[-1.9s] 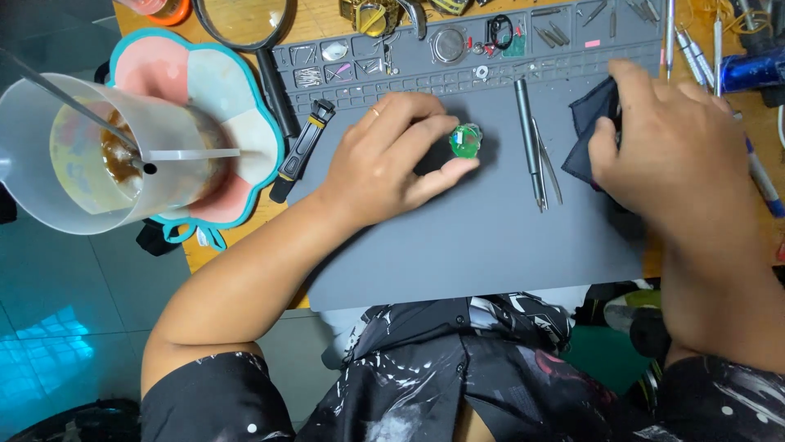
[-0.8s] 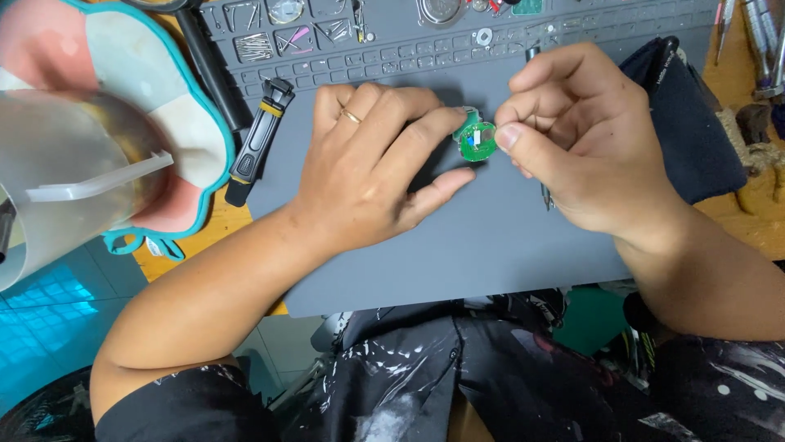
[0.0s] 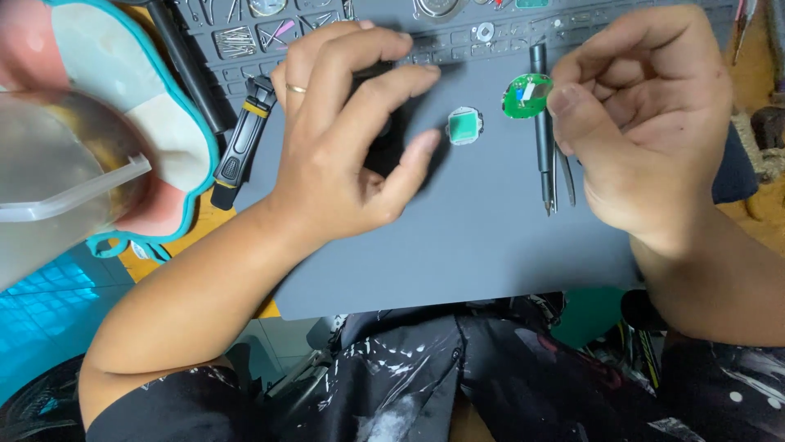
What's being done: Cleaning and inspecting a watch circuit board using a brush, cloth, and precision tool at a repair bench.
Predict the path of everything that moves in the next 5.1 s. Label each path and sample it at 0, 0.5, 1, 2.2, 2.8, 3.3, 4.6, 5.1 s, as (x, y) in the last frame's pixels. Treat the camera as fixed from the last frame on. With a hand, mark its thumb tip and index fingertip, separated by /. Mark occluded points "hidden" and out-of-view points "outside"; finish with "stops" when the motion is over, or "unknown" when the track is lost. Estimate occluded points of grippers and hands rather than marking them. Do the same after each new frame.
round green circuit board: (527, 96) (494, 112) (472, 151) (477, 124) (461, 127) stops
left hand: (431, 128)/(427, 79) (438, 127)/(451, 84) (469, 164)/(462, 123) (432, 140)/(433, 97) (436, 144)/(421, 137) (432, 143)/(425, 138) (421, 123)/(425, 100) (415, 118)/(429, 95)
right hand: (560, 84)/(592, 58) (522, 104)/(538, 74) (497, 137)/(509, 104) (489, 138)/(491, 97) (472, 140)/(466, 100) (469, 142)/(467, 102) stops

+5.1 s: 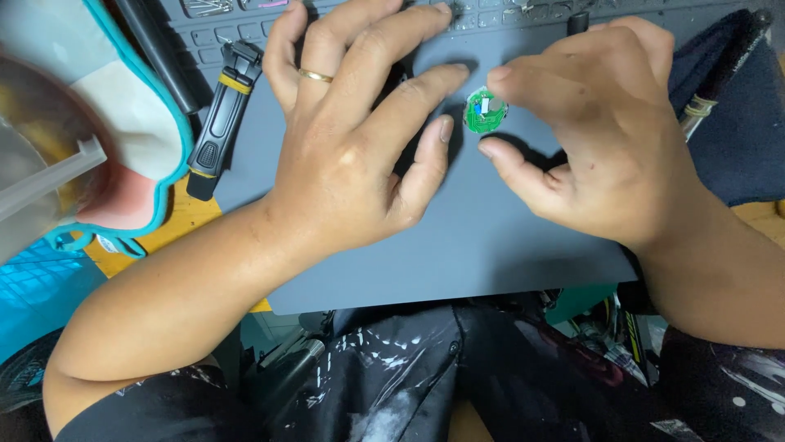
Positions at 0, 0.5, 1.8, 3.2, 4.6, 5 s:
round green circuit board: (486, 112) (485, 111) (484, 110) (482, 114) (479, 121) (483, 129)
left hand: (445, 109)/(460, 77) (422, 106)/(459, 78) (438, 113)/(462, 82) (445, 115)/(460, 82) (409, 103)/(445, 57) (424, 108)/(446, 47)
right hand: (488, 131)/(496, 87) (494, 116)/(507, 72) (495, 104)/(491, 78) (487, 120)/(474, 81) (465, 146)/(480, 85) (485, 144)/(488, 103)

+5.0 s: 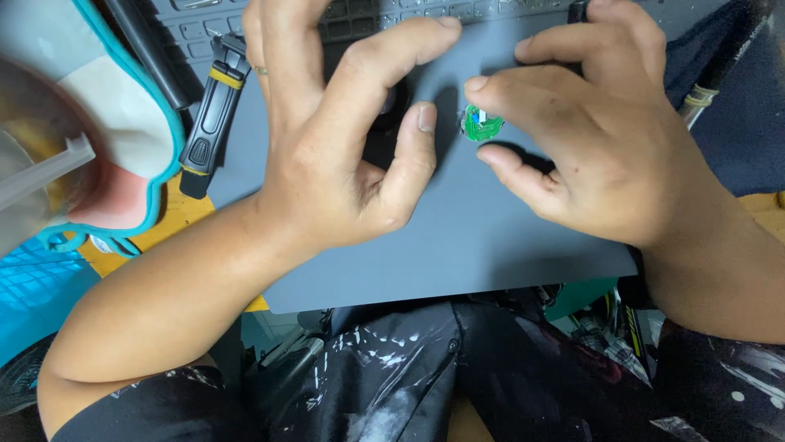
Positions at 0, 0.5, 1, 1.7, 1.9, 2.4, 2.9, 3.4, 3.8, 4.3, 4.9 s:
dark gray precision screwdriver: (578, 12) (578, 12) (650, 95) hidden hidden hidden hidden hidden hidden (710, 278) hidden
left hand: (421, 99)/(443, 34) (438, 108)/(456, 60) (457, 115)/(467, 71) (432, 118)/(454, 82) (432, 116)/(455, 85) (434, 112)/(458, 91) (437, 115)/(460, 78) (437, 117)/(466, 83) (477, 164)/(491, 111) (459, 148)/(515, 135) (465, 149)/(488, 145)
right hand: (484, 138)/(487, 94) (761, 34)/(780, 35) (575, 83)/(614, 71) (656, 84)/(656, 47) (708, 58)/(734, 35) (732, 29)/outside (743, 26)/outside (739, 14)/outside (713, 216)/(701, 216) (660, 261)/(648, 214) (628, 231)/(666, 236)

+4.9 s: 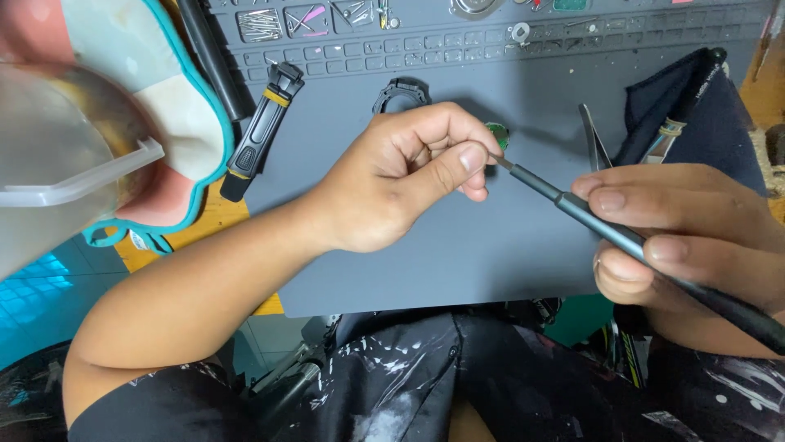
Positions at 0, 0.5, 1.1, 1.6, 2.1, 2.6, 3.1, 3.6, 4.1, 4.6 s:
dark gray precision screwdriver: (640, 249) (653, 236) (647, 223) (643, 202) (657, 168) (613, 175) (599, 181) (593, 179) (588, 174) (585, 146)
left hand: (477, 160)/(493, 159) (478, 166)/(493, 159) (479, 167)/(495, 165) (488, 174)/(501, 148) (496, 218)/(483, 178) (487, 210)/(490, 152) stops
right hand: (606, 234)/(635, 234) (657, 257)/(698, 235) (642, 252)/(690, 223) (631, 221)/(684, 193) (619, 163)/(653, 143) (569, 176)/(592, 139) (557, 179)/(582, 143) (549, 181)/(578, 144) (524, 186)/(568, 150) (537, 159)/(549, 127)

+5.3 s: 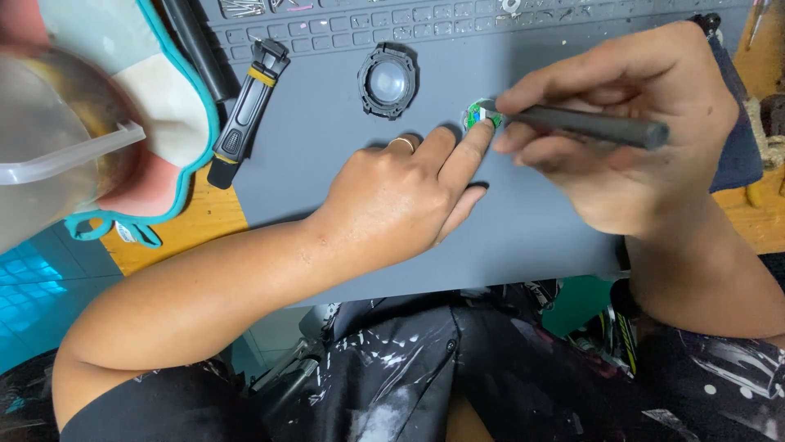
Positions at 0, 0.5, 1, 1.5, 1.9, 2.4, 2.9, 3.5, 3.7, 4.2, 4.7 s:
dark gray precision screwdriver: (577, 122) (569, 120) (564, 132) (563, 134) (551, 136) (650, 82) (622, 11) (668, 79) (659, 101) (656, 123) (659, 132)
left hand: (480, 190)/(482, 123) (483, 190)/(483, 123) (485, 190)/(485, 125) (484, 190)/(483, 124) (483, 190)/(486, 123) (483, 190)/(484, 126) (490, 188)/(500, 134) (468, 136)/(500, 97) (463, 134)/(503, 103) (464, 134)/(496, 128) (472, 141)/(492, 139)
right hand: (522, 142)/(559, 83) (509, 141)/(563, 79) (512, 137)/(542, 94) (510, 150)/(550, 115) (511, 141)/(523, 112) (606, 95)/(592, 62) (645, 10)/outside (726, 94)/(728, 32) (731, 113)/(725, 66) (729, 141)/(719, 92) (742, 162)/(738, 104)

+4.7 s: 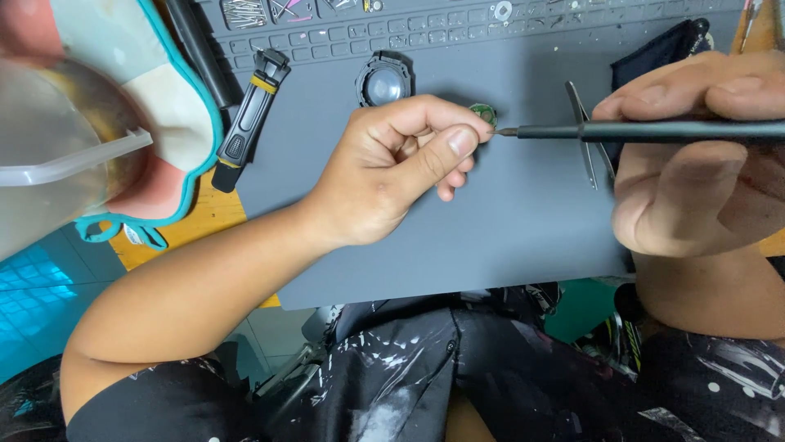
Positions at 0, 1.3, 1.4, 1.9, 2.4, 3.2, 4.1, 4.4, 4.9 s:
dark gray precision screwdriver: (642, 131) (634, 162) (630, 178) (626, 177) (624, 168) (615, 165) (624, 142) (577, 189) (551, 181)
left hand: (464, 142)/(485, 140) (458, 146)/(474, 159) (456, 142)/(459, 168) (442, 120)/(441, 159) (447, 120)/(455, 169) (451, 127)/(452, 172) (455, 180)/(436, 194) (460, 187)/(441, 165) (472, 209)/(471, 144)
right hand: (720, 158)/(715, 104) (718, 201)/(721, 143) (704, 214)/(715, 157) (657, 219)/(695, 169) (657, 213)/(704, 152) (655, 190)/(677, 143) (655, 162)/(674, 116) (544, 188)/(553, 169) (522, 180)/(527, 158)

